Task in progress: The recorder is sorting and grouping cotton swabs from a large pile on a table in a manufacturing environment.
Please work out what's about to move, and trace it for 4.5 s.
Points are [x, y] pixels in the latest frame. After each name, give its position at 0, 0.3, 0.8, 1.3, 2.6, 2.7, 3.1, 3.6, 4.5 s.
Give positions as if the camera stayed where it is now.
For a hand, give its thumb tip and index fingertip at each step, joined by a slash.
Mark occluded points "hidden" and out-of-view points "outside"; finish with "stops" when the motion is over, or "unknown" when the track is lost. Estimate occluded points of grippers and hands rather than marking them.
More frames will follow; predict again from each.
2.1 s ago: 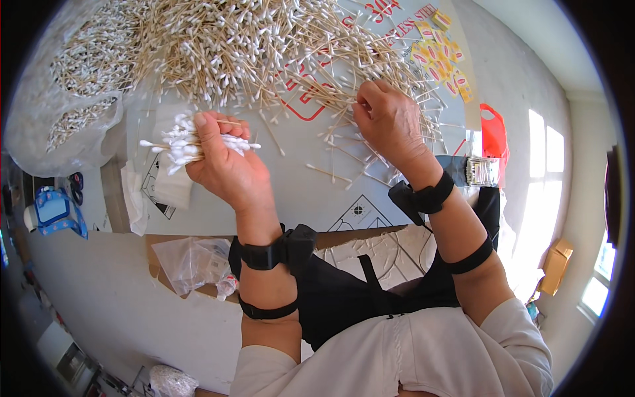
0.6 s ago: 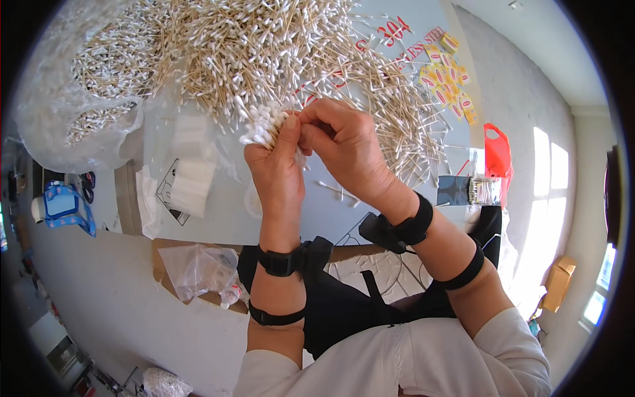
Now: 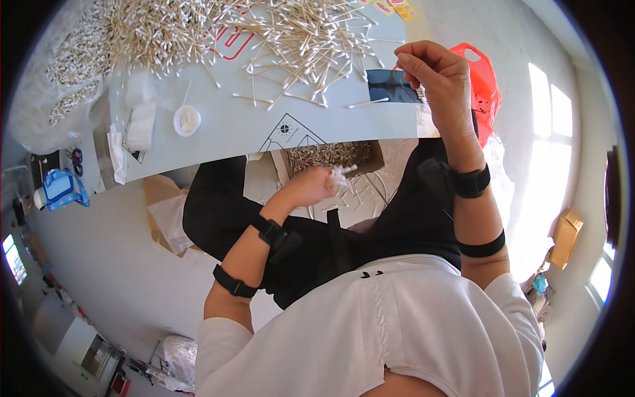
thick bundle of cotton swabs: [338, 177] [336, 154] hidden hidden hidden hidden hidden hidden hidden
left hand: [335, 199]/[330, 188] [312, 177]/[307, 155] [252, 53]/[256, 65] [223, 36]/[230, 56] [231, 36]/[237, 44] [231, 35]/[237, 44] [233, 36]/[238, 45] [233, 36]/[236, 45] [226, 34]/[230, 43]
right hand: [403, 55]/[398, 55] [414, 56]/[409, 55] [374, 57]/[375, 59] [317, 29]/[323, 18] [328, 16]/[326, 14] [317, 12]/[315, 12] [309, 21]/[314, 20] [321, 11]/[322, 14] [293, 28]/[294, 31]

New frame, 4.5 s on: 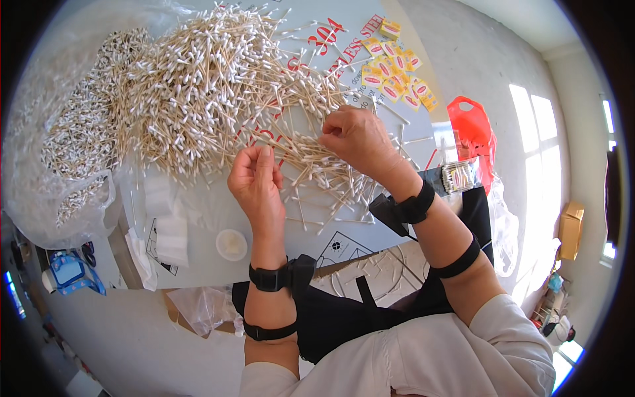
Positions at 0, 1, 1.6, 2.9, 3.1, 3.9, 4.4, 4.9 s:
small bunch of cotton swabs: hidden hidden [259, 171] [229, 176] [230, 175] [224, 178] [224, 181] [215, 184]
left hand: [266, 146]/[270, 156] [259, 146]/[264, 155] [255, 151]/[279, 163] [230, 156]/[251, 160] [233, 156]/[252, 160] [224, 157]/[246, 159] [226, 158]/[247, 162] [216, 162]/[237, 164]
right hand: [331, 135]/[332, 138] [336, 111]/[347, 114] [304, 198]/[296, 189] [288, 105]/[296, 90] [258, 105]/[268, 84] [345, 122]/[348, 110] [249, 116]/[245, 104] [312, 124]/[317, 116]

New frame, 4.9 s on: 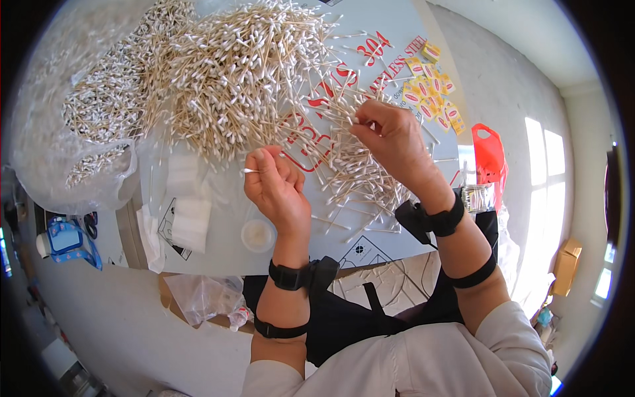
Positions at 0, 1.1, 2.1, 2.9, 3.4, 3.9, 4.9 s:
small bunch of cotton swabs: [254, 171] [281, 159] [276, 169] [237, 184] [242, 179] [240, 182] [269, 164]
left hand: [259, 149]/[279, 155] [278, 140]/[303, 142] [270, 153]/[295, 162] [227, 169]/[259, 176] [233, 164]/[263, 172] [239, 160]/[257, 178] [274, 147]/[294, 162]
right hand: [357, 129]/[363, 122] [326, 140]/[330, 140] [302, 155]/[302, 156] [334, 117]/[348, 120] [318, 123]/[316, 121] [296, 131]/[290, 134] [338, 132]/[338, 128]

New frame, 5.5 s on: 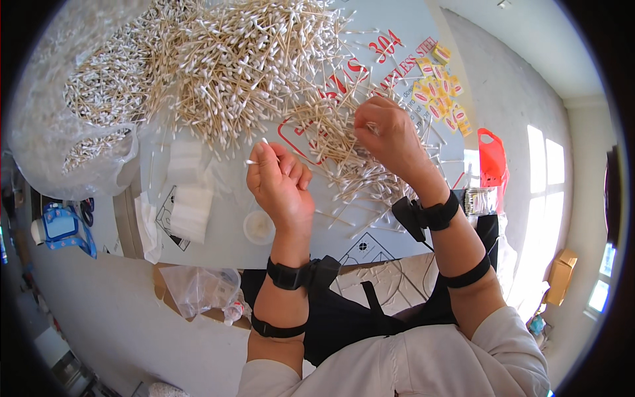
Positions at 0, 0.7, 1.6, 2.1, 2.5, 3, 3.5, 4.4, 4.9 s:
small bunch of cotton swabs: [259, 158] [253, 159] [253, 160] [255, 157] [261, 155] [269, 152] [288, 149] [258, 159] [256, 158]
right hand: [361, 133]/[361, 129] [338, 142]/[340, 139] [298, 52]/[320, 61] [319, 96]/[328, 97] [331, 136]/[338, 125] [330, 53]/[330, 49] [331, 128]/[331, 131] [312, 137]/[321, 125] [318, 108]/[325, 99]

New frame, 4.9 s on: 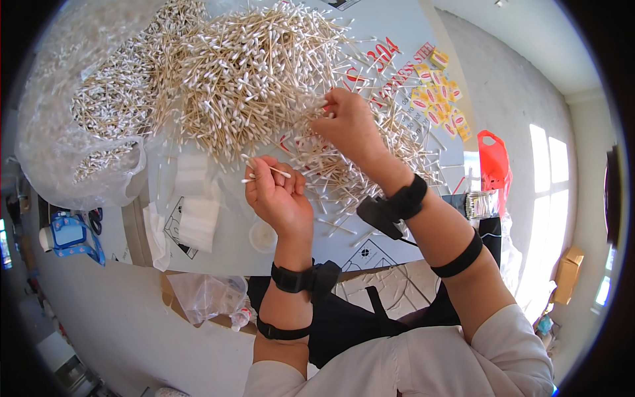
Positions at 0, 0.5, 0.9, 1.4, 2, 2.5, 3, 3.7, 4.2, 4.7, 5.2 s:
small bunch of cotton swabs: [260, 170] [265, 170] [266, 170] [267, 169] [273, 163] [263, 167] [270, 172] [276, 165] [296, 159] stops
left hand: [250, 159]/[273, 167] [252, 157]/[273, 165] [254, 157]/[276, 168] [265, 151]/[285, 165] [277, 147]/[293, 158] [273, 154]/[283, 163] [262, 159]/[282, 165] [275, 150]/[295, 161] [313, 146]/[321, 151] [306, 146]/[316, 156] [300, 144]/[312, 157]
right hand: [318, 119]/[326, 110] [387, 132]/[389, 129] [355, 119]/[354, 117] [349, 120]/[350, 123] [346, 118]/[350, 117] [319, 142]/[317, 143] [310, 181]/[304, 163] [368, 144]/[360, 136] [354, 166]/[350, 159] [350, 166]/[345, 166] [350, 169]/[342, 166]

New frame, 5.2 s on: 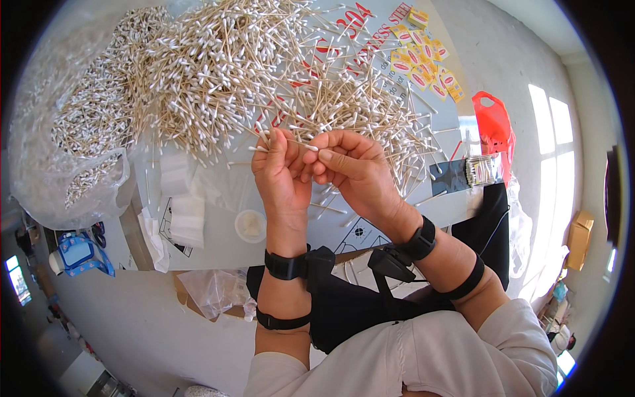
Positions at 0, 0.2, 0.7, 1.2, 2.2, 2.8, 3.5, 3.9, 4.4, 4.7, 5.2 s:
small bunch of cotton swabs: [267, 145] [268, 144] [272, 144] [273, 144] [259, 145] [262, 143] [278, 143] [247, 149] [241, 152] stops
left hand: [270, 128]/[286, 139] [272, 128]/[287, 139] [277, 129]/[292, 137] [280, 129]/[297, 136] [269, 131]/[285, 129] [274, 131]/[288, 132] [280, 134]/[298, 128] [250, 137]/[266, 141] [240, 137]/[262, 152] [243, 138]/[259, 137] [244, 137]/[261, 139]
right hand: [326, 146]/[317, 144] [322, 153]/[317, 146] [325, 154]/[319, 147] [327, 160]/[322, 150] [368, 97]/[368, 91] [357, 83]/[357, 79] [308, 186]/[303, 173] [349, 150]/[348, 131] [370, 121]/[382, 103] [364, 133]/[369, 125] [341, 106]/[343, 91]

